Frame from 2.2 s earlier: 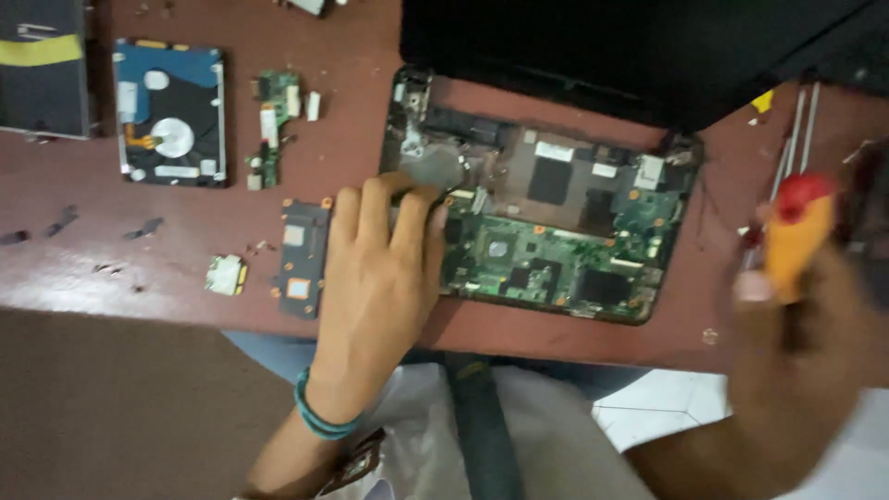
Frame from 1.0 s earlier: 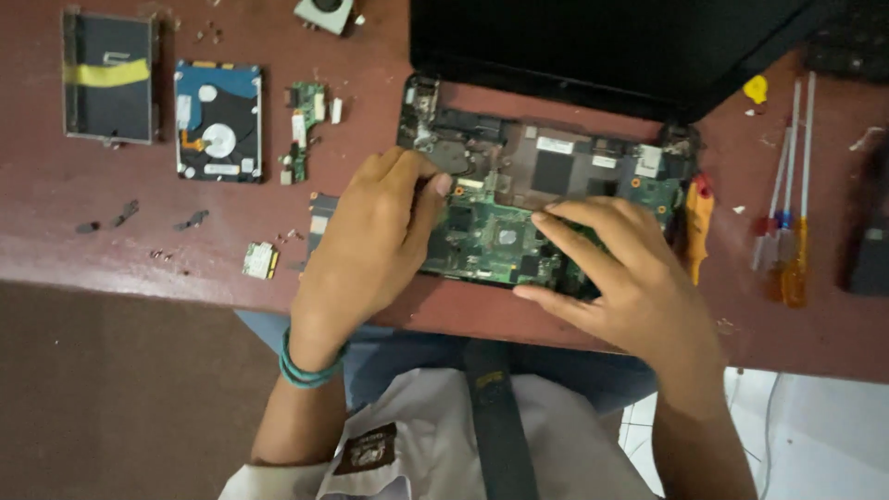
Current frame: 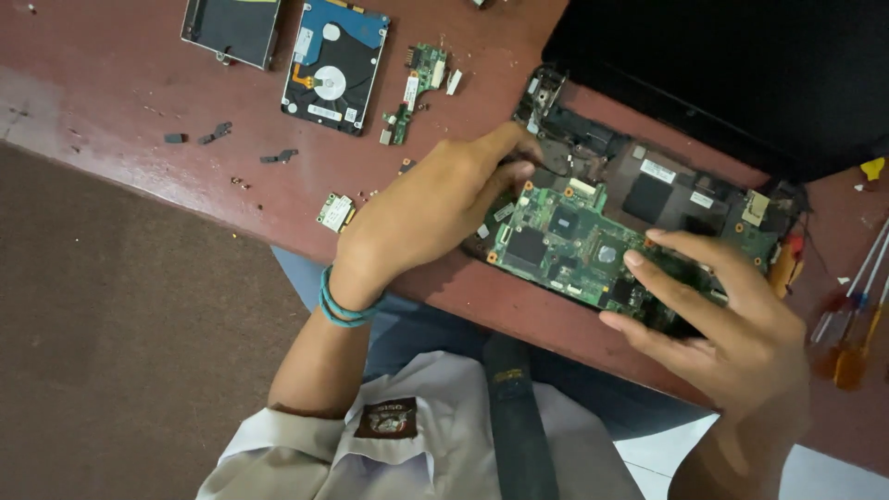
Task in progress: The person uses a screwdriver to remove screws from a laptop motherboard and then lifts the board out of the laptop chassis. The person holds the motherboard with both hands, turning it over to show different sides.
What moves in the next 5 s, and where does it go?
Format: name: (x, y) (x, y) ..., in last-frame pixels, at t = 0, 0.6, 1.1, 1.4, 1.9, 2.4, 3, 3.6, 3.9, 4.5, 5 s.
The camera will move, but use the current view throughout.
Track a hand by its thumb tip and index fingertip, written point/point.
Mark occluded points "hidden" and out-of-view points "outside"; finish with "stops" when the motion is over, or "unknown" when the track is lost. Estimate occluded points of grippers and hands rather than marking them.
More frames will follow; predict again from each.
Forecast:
green laptop motherboard: (639, 272) (623, 326) outside outside (790, 295) (743, 263) (727, 260) (725, 253) (695, 241) (687, 235) (680, 239)
small green circuit board with white label: hidden hidden hidden hidden hidden hidden hidden (466, 217) (192, 144) (152, 73) (153, 75)
left hand: (527, 170)/(533, 164) (525, 191)/(540, 205) (524, 201)/(548, 204) (523, 200)/(541, 204) (531, 203)/(557, 203) (513, 229)/(540, 205) (509, 227)/(547, 204) (473, 231)/(478, 187) (190, 129)/(171, 111) (127, 53)/(116, 28) (91, 58)/(94, 34)
right hand: (605, 311)/(630, 264) (589, 363)/(634, 317) outside outside (853, 375)/(852, 242) (809, 332)/(827, 244) (800, 329)/(809, 237) (797, 350)/(779, 229) (719, 286)/(735, 236) (742, 292)/(741, 230) (752, 297)/(746, 225)

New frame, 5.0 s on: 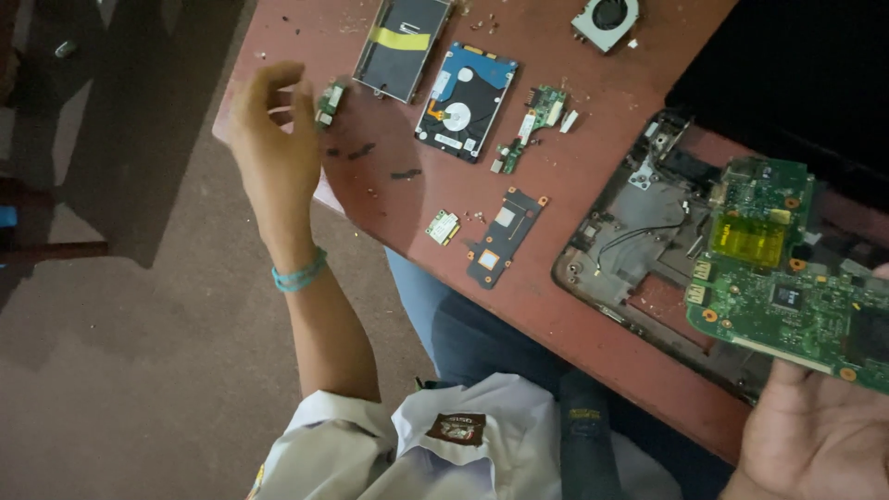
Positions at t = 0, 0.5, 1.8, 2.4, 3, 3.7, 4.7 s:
green laptop motherboard: (836, 308) outside (855, 321) (860, 328) (847, 329) (838, 333) (835, 336)
left hand: (299, 87)/(305, 71) (725, 299)/(713, 194) (671, 228)/(703, 198) (680, 252)/(714, 194) (696, 245)/(711, 199) (682, 257)/(702, 203) (684, 249)/(704, 207)

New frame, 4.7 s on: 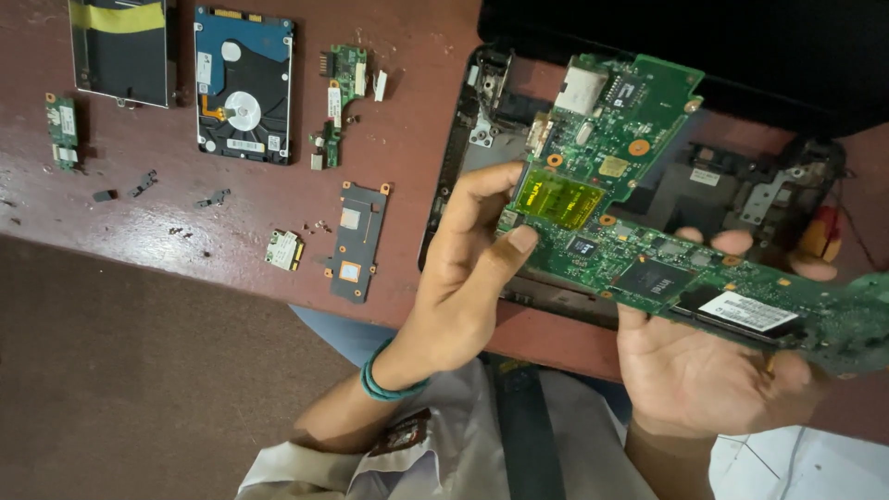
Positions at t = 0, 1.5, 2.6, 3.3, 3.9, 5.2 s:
green laptop motherboard: (681, 275) (699, 287) (697, 295) (680, 288) (675, 288) (671, 292)
left hand: (522, 231)/(531, 175) (646, 302)/(505, 141) (607, 278)/(516, 148) (586, 274)/(495, 165) (589, 273)/(494, 169) (584, 278)/(487, 172)
right hand: (793, 354)/(816, 266) (727, 356)/(795, 248) (688, 381)/(787, 282) (739, 326)/(796, 271) (736, 322)/(791, 289) (672, 328)/(780, 285)

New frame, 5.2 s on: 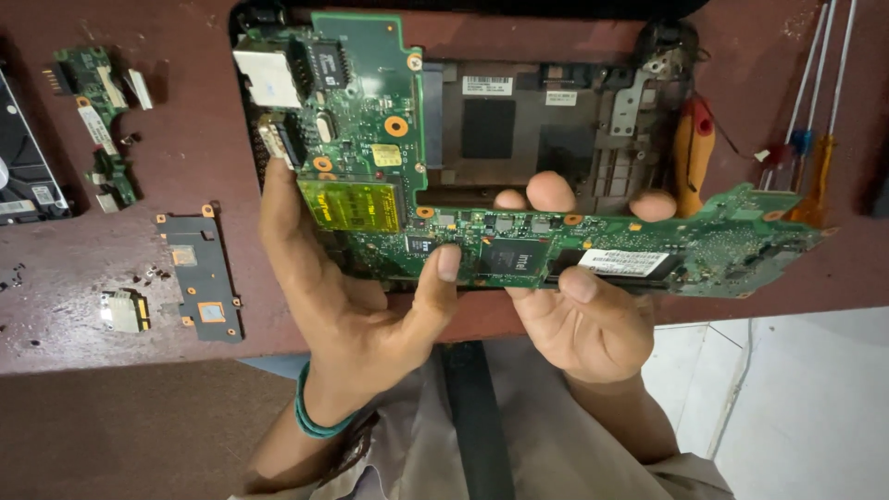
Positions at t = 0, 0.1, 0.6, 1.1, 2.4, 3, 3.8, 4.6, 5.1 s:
green laptop motherboard: (539, 247) (538, 247) (538, 247) (531, 268) (551, 263) (535, 270) (534, 279) (503, 320) (489, 352)
left hand: (447, 257)/(283, 169) (446, 256)/(283, 167) (444, 254)/(282, 171) (447, 288)/(305, 224) (450, 285)/(314, 222) (442, 288)/(330, 209) (434, 280)/(334, 221) (416, 335)/(348, 275) (380, 316)/(377, 314)
right hand: (564, 278)/(647, 208) (568, 275)/(647, 208) (570, 273)/(645, 204) (660, 286)/(657, 274) (682, 283)/(657, 230) (639, 297)/(657, 240) (613, 325)/(644, 251) (590, 366)/(639, 374) (648, 404)/(637, 423)

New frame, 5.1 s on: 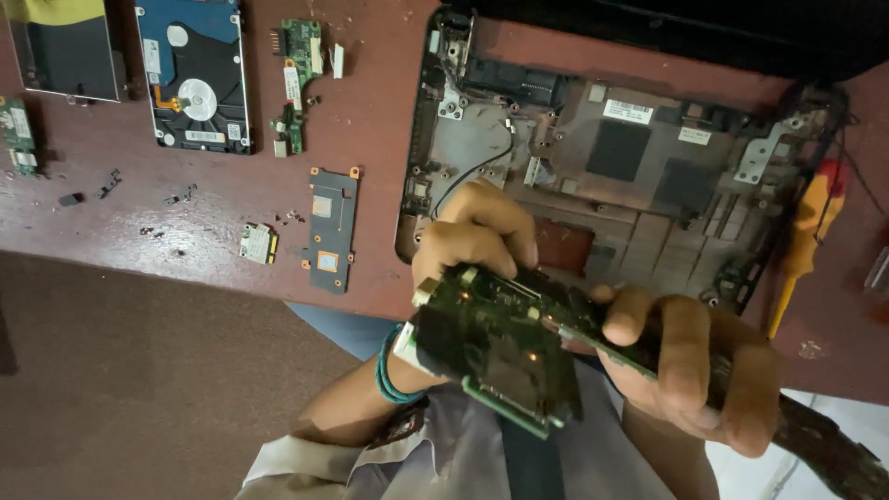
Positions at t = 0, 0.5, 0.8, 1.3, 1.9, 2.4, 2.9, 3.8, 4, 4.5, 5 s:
green laptop motherboard: (611, 340) (615, 344) (652, 328) (654, 295) (649, 302) (645, 312) (650, 303) (658, 314) (668, 323) (665, 332) (660, 331)
left hand: (531, 282)/(506, 287) (533, 262)/(509, 285) (556, 311)/(500, 225) (510, 261)/(502, 225) (489, 269)/(476, 251) (492, 288)/(509, 242) (495, 281)/(506, 232) (532, 251)/(481, 206) (545, 245)/(496, 215) (559, 264)/(496, 220) (544, 264)/(493, 221)
right hand: (757, 426)/(749, 436) (747, 436)/(744, 455) (686, 386)/(751, 360) (703, 342)/(779, 272) (704, 351)/(778, 291) (712, 354)/(789, 342) (722, 360)/(777, 290) (704, 355)/(787, 318) (706, 361)/(786, 331) (710, 373)/(792, 353) (703, 369)/(783, 347)

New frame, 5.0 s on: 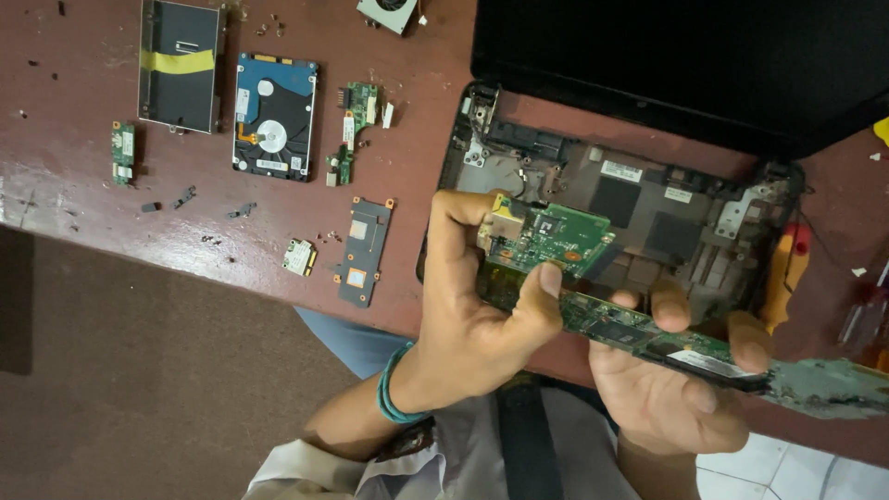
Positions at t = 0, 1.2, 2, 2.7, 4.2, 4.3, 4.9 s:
green laptop motherboard: (642, 333) outside (655, 250) (657, 281) (621, 267) (621, 263) (637, 253)
left hand: (549, 263)/(512, 231) (538, 266)/(578, 224) (456, 209)/(504, 157) (542, 255)/(510, 154) (532, 238)/(508, 205) (522, 236)/(453, 283) (412, 211)/(442, 259)
right hand: (686, 385)/(747, 359) (718, 447)/(825, 336) outside (779, 358)/(879, 281) (704, 341)/(834, 287) (699, 339)/(828, 287) (742, 319)/(827, 260)

